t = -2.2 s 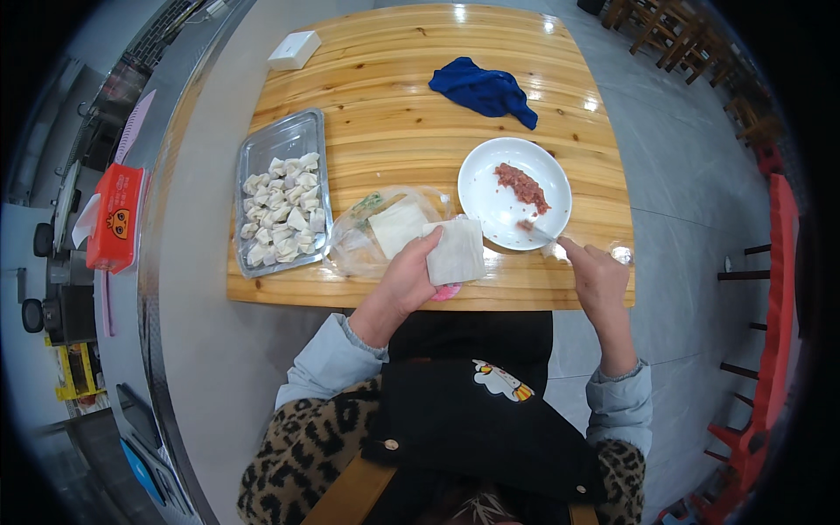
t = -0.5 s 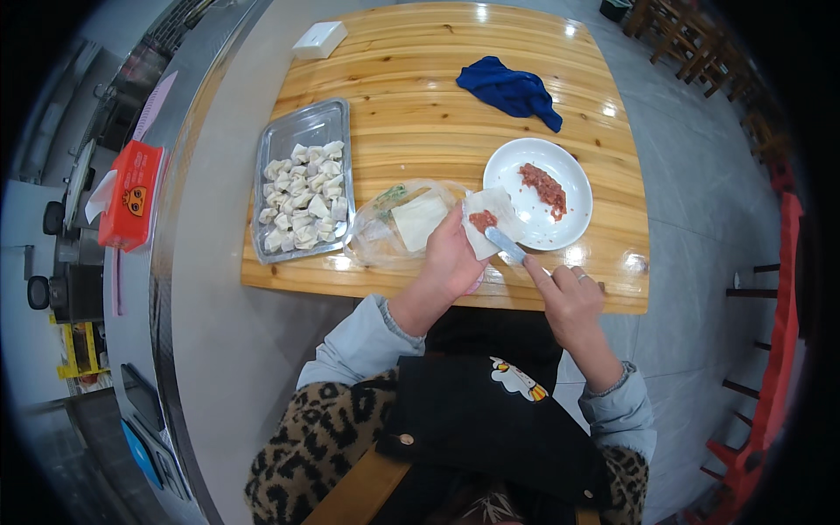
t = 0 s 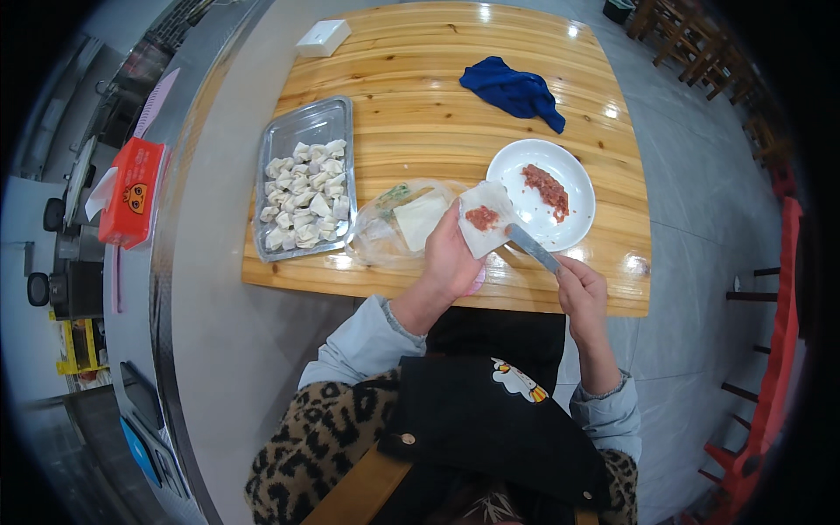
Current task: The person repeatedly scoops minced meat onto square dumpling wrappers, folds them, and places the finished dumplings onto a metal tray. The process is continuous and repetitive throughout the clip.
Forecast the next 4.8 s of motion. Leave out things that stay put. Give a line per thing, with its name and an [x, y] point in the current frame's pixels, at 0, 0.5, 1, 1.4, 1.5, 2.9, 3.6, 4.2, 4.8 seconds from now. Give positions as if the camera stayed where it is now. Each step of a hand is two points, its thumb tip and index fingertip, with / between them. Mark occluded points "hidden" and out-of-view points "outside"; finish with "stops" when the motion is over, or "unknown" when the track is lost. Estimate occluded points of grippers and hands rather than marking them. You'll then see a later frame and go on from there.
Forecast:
metal spreading knife: [533, 248] [573, 234] [530, 243] [551, 246] [551, 245] [506, 249] [522, 261] [519, 255] [527, 256]
square dumpling wrapper: [486, 219] [483, 241] [479, 250] [489, 258] [496, 264] [486, 232] [476, 217] [475, 215] [488, 226]
left hand: [455, 200]/[487, 187] [453, 216]/[494, 212] [458, 228]/[483, 227] [469, 233]/[492, 233] [476, 236]/[500, 238] [449, 209]/[487, 197] [461, 198]/[482, 189] [470, 205]/[491, 214] [499, 224]/[514, 222]
right hand: [559, 268]/[549, 257] [594, 256]/[588, 242] [556, 262]/[548, 254] [577, 270]/[570, 253] [580, 268]/[573, 253] [537, 271]/[526, 261] [548, 280]/[541, 269] [543, 279]/[532, 269] [547, 278]/[536, 265]

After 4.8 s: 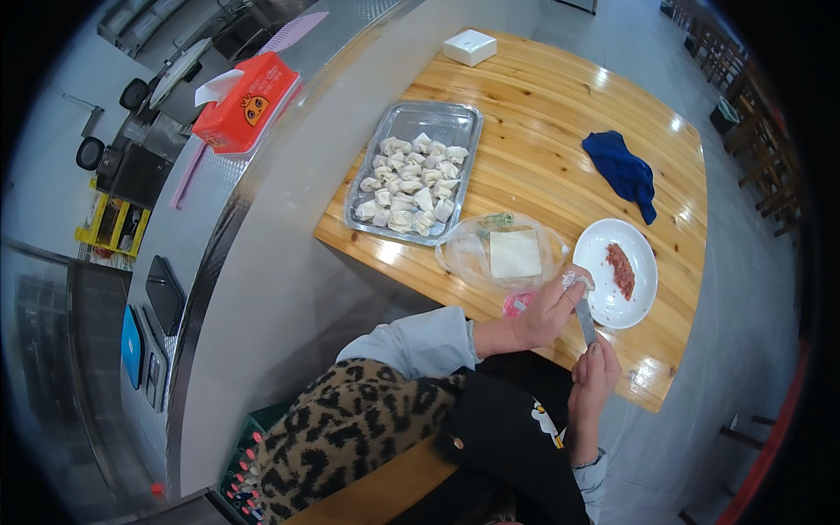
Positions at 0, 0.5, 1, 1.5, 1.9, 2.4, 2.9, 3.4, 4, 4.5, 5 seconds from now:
metal spreading knife: [585, 320] [596, 322] [596, 324] [596, 325] [580, 318] [559, 286] [549, 288] [545, 288] [626, 291] [624, 304] [592, 305]
square dumpling wrapper: [576, 282] [507, 215] [443, 164] [394, 130] stops
square dumpling wrapper: [514, 253] [514, 253] [514, 253] [514, 253] [527, 252] [527, 259] [525, 255] [516, 266] [541, 270] [545, 298] [545, 291]
left hand: [580, 284]/[590, 287] [394, 124]/[393, 123] [387, 131]/[391, 126] [524, 268]/[518, 253] [523, 272]/[520, 258] [519, 276]/[515, 260] [522, 270]/[520, 261] [518, 264]/[513, 258] [527, 240]/[550, 245] [532, 275]/[554, 280] [532, 264]/[557, 269]
right hand: [595, 346]/[589, 331] [606, 352]/[602, 338] [606, 351]/[601, 338] [606, 355]/[601, 339] [592, 348]/[588, 334] [566, 310]/[569, 301] [561, 315]/[562, 302] [558, 315]/[557, 305] [635, 326]/[639, 310] [629, 332]/[627, 314] [609, 330]/[600, 321]

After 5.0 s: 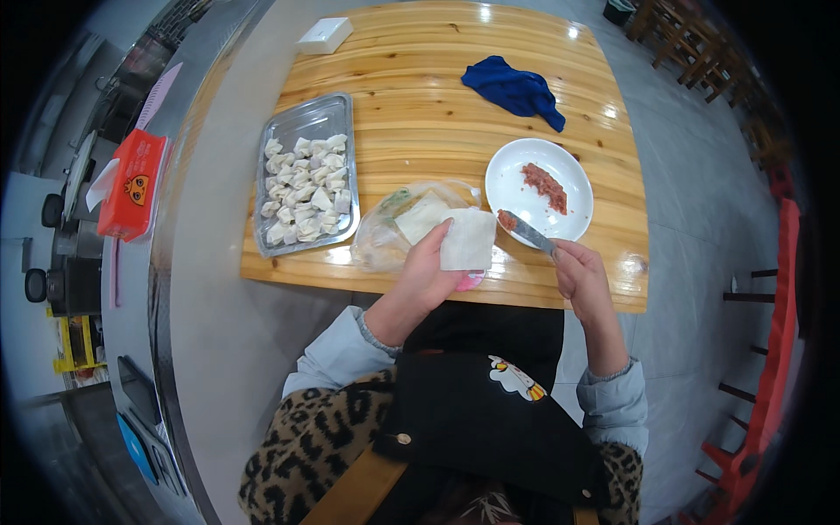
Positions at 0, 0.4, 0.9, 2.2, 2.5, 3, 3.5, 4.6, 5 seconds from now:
metal spreading knife: [529, 234] [494, 235] [514, 230] [536, 250] [522, 252] [527, 245] [522, 260] [547, 242] [542, 244]
square dumpling wrapper: [467, 240] [489, 223] [486, 215] [472, 209] [480, 216] [490, 220] [486, 232] [322, 157] [285, 144]
left hand: [447, 219]/[477, 213] [461, 202]/[493, 196] [461, 197]/[493, 188] [458, 189]/[482, 180] [469, 193]/[489, 185] [481, 204]/[506, 209] [491, 228]/[503, 222] [300, 135]/[291, 136] [429, 211]/[425, 197]
right hand: [557, 252]/[544, 246] [533, 285]/[513, 253] [546, 257]/[535, 241] [562, 272]/[551, 260] [547, 272]/[537, 259] [549, 274]/[540, 260] [542, 278]/[528, 265] [567, 273]/[560, 256] [563, 274]/[554, 257]

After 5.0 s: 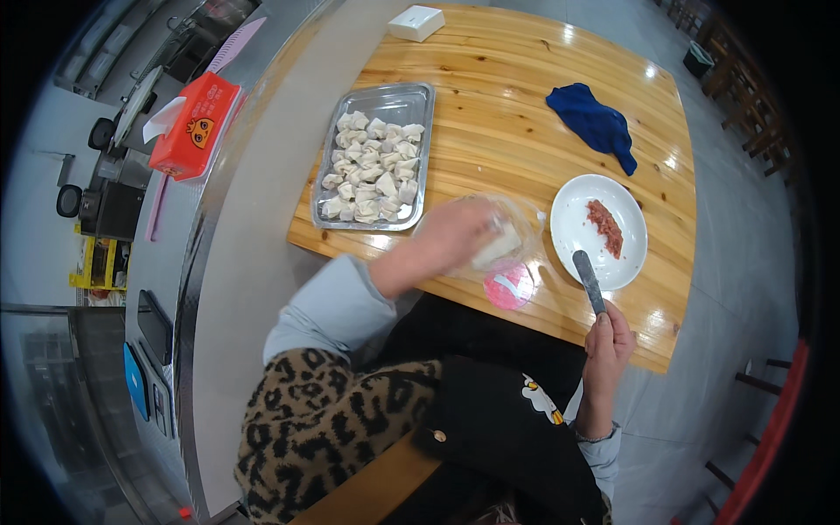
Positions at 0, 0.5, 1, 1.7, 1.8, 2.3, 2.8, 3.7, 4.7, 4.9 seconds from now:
metal spreading knife: [589, 282] [563, 285] [530, 268] [633, 266] [626, 262] [603, 274] [542, 281] [598, 282] [586, 286] [555, 271]
square dumpling wrapper: [496, 244] [502, 229] [495, 241] [550, 275] [548, 283] [533, 282] [537, 277] [549, 280] [545, 266] [548, 265]
left hand: [490, 222]/[490, 207] [502, 248]/[495, 235] [479, 223]/[478, 221] [525, 242]/[554, 249] [527, 252]/[553, 257] [520, 259]/[540, 263] [516, 248]/[540, 251] [534, 254]/[551, 256] [520, 238]/[549, 240] [521, 234]/[551, 237]
right hand: [602, 316]/[598, 298] [579, 316]/[574, 300] [546, 293]/[545, 281] [645, 298]/[643, 274] [644, 300]/[640, 275] [622, 303]/[619, 290] [568, 327]/[561, 300] [614, 304]/[608, 296] [597, 323]/[594, 303] [584, 320]/[577, 295]

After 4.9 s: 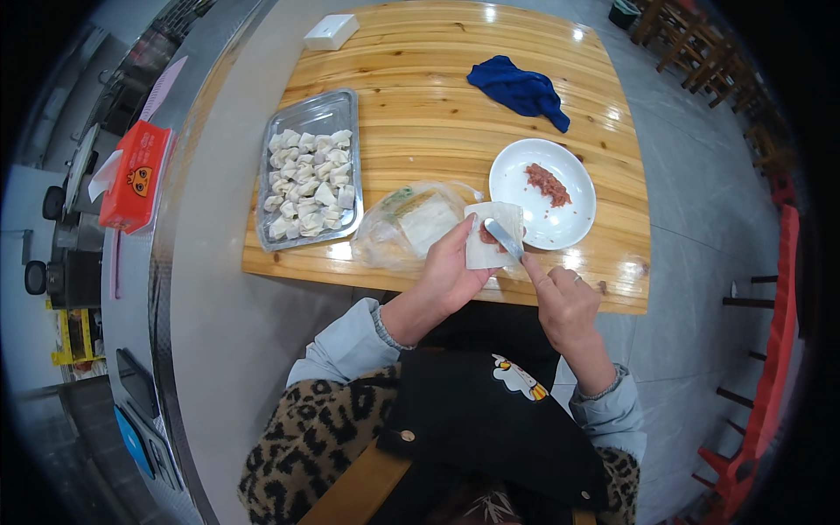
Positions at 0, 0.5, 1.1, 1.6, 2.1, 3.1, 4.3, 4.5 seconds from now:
metal spreading knife: [505, 240] [502, 259] [564, 221] [528, 245] [522, 250] [525, 263] [515, 256] [526, 263]
square dumpling wrapper: [493, 235] [485, 230] [486, 248] [485, 239] [489, 227] [481, 220] [495, 221] [498, 229]
left hand: [464, 213]/[495, 208] [458, 209]/[491, 203] [466, 227]/[493, 225] [463, 221]/[491, 218] [456, 205]/[493, 199] [462, 196]/[487, 197] [478, 214]/[499, 217] [498, 230]/[511, 225]
right hand: [547, 281]/[533, 258] [546, 289]/[530, 267] [587, 245]/[581, 231] [556, 266]/[549, 251] [552, 273]/[545, 255] [551, 283]/[543, 271] [542, 279]/[530, 267] [545, 279]/[534, 267]

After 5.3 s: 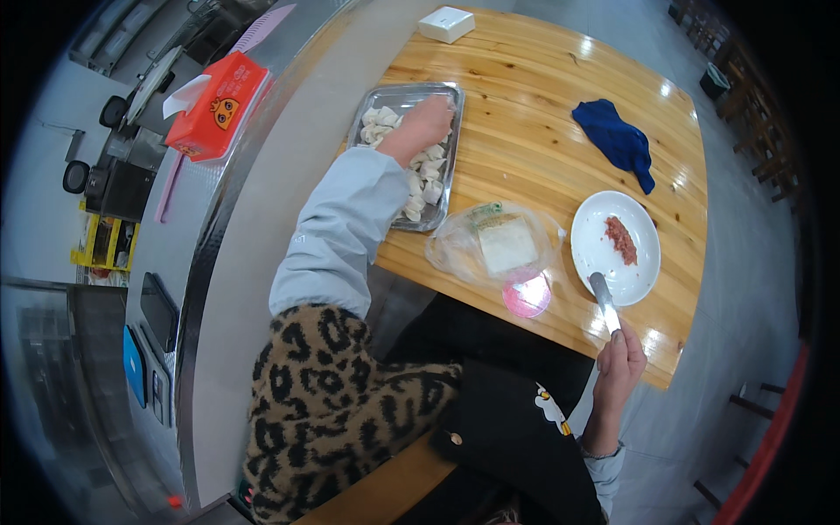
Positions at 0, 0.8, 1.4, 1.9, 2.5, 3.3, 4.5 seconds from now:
metal spreading knife: [605, 303] [550, 286] [548, 278] [545, 280] [557, 276] [589, 253] [554, 240]
square dumpling wrapper: [508, 245] [523, 240] [513, 244] [499, 238] [511, 234] [550, 265] [469, 218]
square dumpling wrapper: hidden hidden hidden hidden hidden [548, 274] [525, 254]
left hand: [452, 114]/[446, 110] [514, 258]/[508, 246] [511, 248]/[501, 239] [503, 234]/[495, 232] [514, 219]/[514, 221] [538, 252]/[545, 249] [444, 202]/[465, 195]
right hand: [616, 333]/[613, 317] [572, 313]/[568, 300] [564, 306]/[564, 294] [562, 305]/[561, 295] [574, 310]/[570, 292] [562, 269]/[561, 264] [540, 262]/[535, 261]

